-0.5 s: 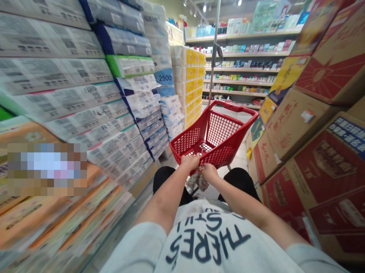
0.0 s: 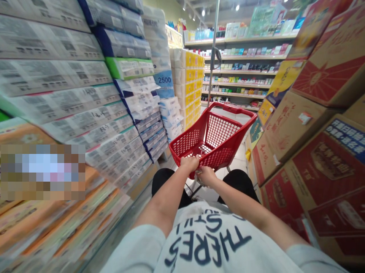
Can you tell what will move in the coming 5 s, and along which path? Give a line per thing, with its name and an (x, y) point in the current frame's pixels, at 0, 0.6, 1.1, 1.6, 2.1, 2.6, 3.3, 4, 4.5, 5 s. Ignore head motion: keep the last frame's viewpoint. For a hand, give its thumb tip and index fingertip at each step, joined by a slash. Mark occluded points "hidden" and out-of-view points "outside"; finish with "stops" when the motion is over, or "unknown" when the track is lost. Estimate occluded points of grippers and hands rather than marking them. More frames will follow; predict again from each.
gray-brown cleaning rag: (198, 175) (202, 184) (201, 183) (205, 171) (204, 172) (205, 170) (208, 166) (208, 157) (211, 162) (207, 163)
left hand: (197, 160)/(198, 158) (197, 161)/(197, 157) (204, 153)/(203, 151) (205, 156)/(204, 157) (201, 154)/(198, 159) stops
right hand: (199, 173)/(199, 174) (203, 171)/(202, 172) (203, 170)/(202, 171) (208, 162)/(207, 163) (208, 159)/(206, 160) (208, 157)/(206, 157) (211, 156)/(211, 155) (209, 152)/(209, 151) (215, 152)/(212, 148) (208, 153)/(205, 152)

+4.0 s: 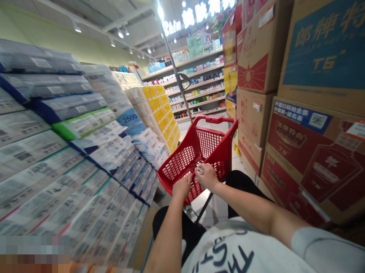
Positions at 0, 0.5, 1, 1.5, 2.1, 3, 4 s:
gray-brown cleaning rag: (199, 175) (204, 179) (201, 182) (206, 178) (208, 175) stops
right hand: (198, 170)/(197, 169) (203, 166)/(200, 164) (198, 171)/(194, 171) (204, 165)/(199, 164) (206, 163)/(201, 162) stops

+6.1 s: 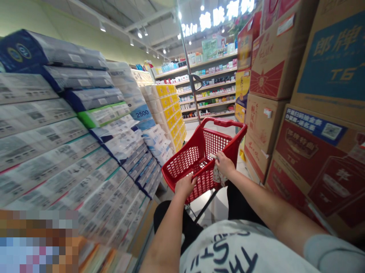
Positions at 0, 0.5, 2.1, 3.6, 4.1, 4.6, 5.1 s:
gray-brown cleaning rag: (218, 173) (218, 174) (215, 173) (212, 160) (209, 164) stops
left hand: (196, 178)/(193, 180) (197, 177)/(195, 179) (199, 177)/(197, 174) (200, 176)/(199, 172) (199, 177)/(198, 173) stops
right hand: (216, 159)/(214, 157) (217, 159)/(214, 157) (212, 162)/(205, 159) stops

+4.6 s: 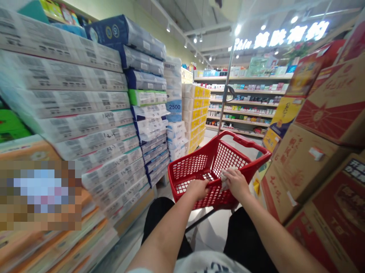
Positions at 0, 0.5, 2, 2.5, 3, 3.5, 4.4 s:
gray-brown cleaning rag: (225, 180) (226, 181) (226, 178) (226, 177) (224, 177) (226, 177) (234, 185)
right hand: (228, 177)/(223, 173) (227, 178)/(220, 174) (227, 178)/(221, 172) (226, 177)/(222, 172) (227, 177)/(222, 172) (229, 176)/(225, 171) (236, 182)/(235, 180)

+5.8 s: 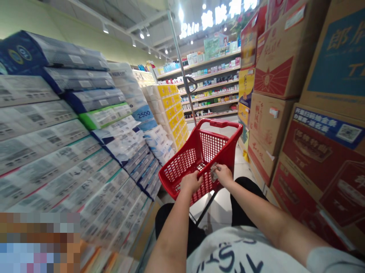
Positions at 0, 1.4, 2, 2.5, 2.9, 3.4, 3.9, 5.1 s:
gray-brown cleaning rag: (214, 172) (222, 170) (220, 172) (217, 174) (215, 174) (213, 175) (213, 178) (210, 181)
right hand: (214, 170)/(212, 168) (223, 169)/(225, 164) (220, 172)/(219, 170) (220, 173)/(219, 168) (217, 172)/(217, 169) (216, 174)/(215, 170) (213, 177)/(212, 174) (211, 180)/(208, 179)

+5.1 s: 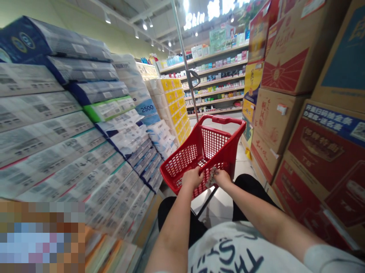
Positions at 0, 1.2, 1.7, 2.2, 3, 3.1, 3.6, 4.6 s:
gray-brown cleaning rag: (212, 177) (206, 180) (205, 180) (206, 181) (208, 183) (206, 184) (206, 186) hidden

